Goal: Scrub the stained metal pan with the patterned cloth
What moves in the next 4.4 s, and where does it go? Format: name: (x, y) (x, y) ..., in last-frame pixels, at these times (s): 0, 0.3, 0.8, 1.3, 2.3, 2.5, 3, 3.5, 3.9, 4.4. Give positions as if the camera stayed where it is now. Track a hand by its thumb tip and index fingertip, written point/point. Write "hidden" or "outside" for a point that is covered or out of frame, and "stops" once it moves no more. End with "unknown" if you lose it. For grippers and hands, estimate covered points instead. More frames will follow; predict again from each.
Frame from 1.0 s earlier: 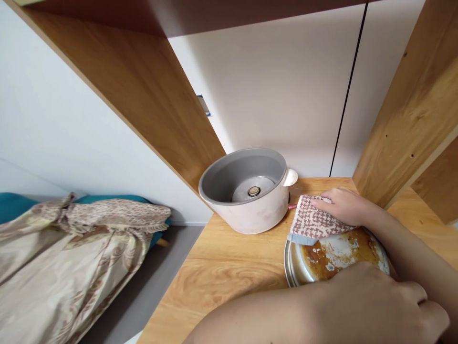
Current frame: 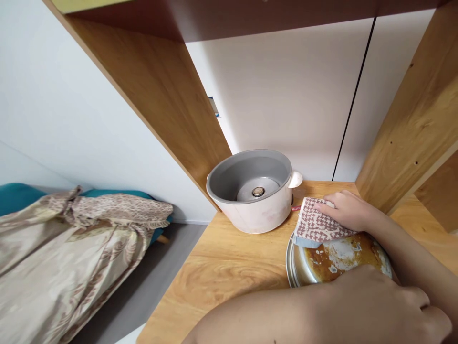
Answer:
pink and white patterned cloth: (320, 223) (320, 223) (321, 222) (321, 223) (321, 221) (326, 229) (323, 229) (321, 239) (325, 225) (325, 223)
left hand: (429, 334)/(418, 334) (428, 334)/(417, 336) (432, 335)/(416, 335) (433, 338)/(422, 337) (430, 337)/(420, 333) (430, 336)/(418, 328) (429, 341)/(416, 335) outside/(415, 336) outside/(416, 335) outside/(415, 330)
right hand: (315, 203)/(327, 214) (315, 203)/(326, 214) (314, 203)/(327, 214) (314, 203)/(325, 214) (315, 203)/(328, 216) (316, 211)/(325, 218) (314, 211)/(319, 214) (311, 215)/(317, 217) (316, 210)/(329, 218) (318, 205)/(332, 216)

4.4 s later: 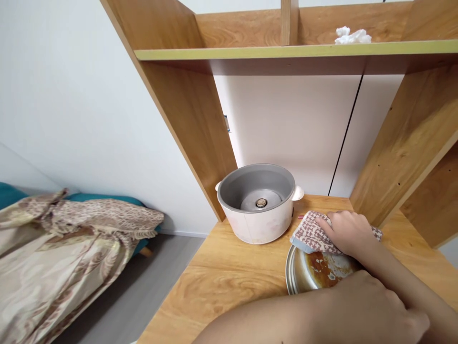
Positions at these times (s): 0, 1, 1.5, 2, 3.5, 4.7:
left hand: (419, 342)/(404, 331) (415, 338)/(402, 324) (416, 335)/(402, 323) stops

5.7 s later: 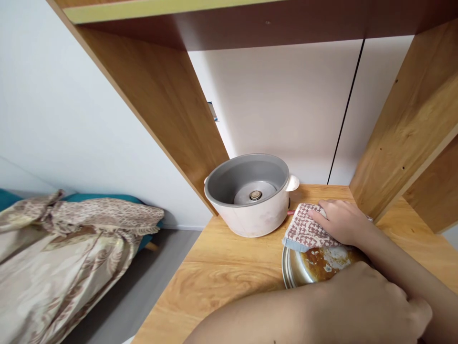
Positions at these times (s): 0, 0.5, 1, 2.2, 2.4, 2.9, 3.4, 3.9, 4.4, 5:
left hand: (415, 328)/(403, 318) (412, 325)/(401, 318) (412, 324)/(401, 316) (412, 325)/(401, 320) (411, 324)/(402, 320) (410, 322)/(401, 319) (409, 322)/(402, 321) (408, 324)/(402, 321) (408, 318)/(402, 320) (407, 315)/(401, 317)

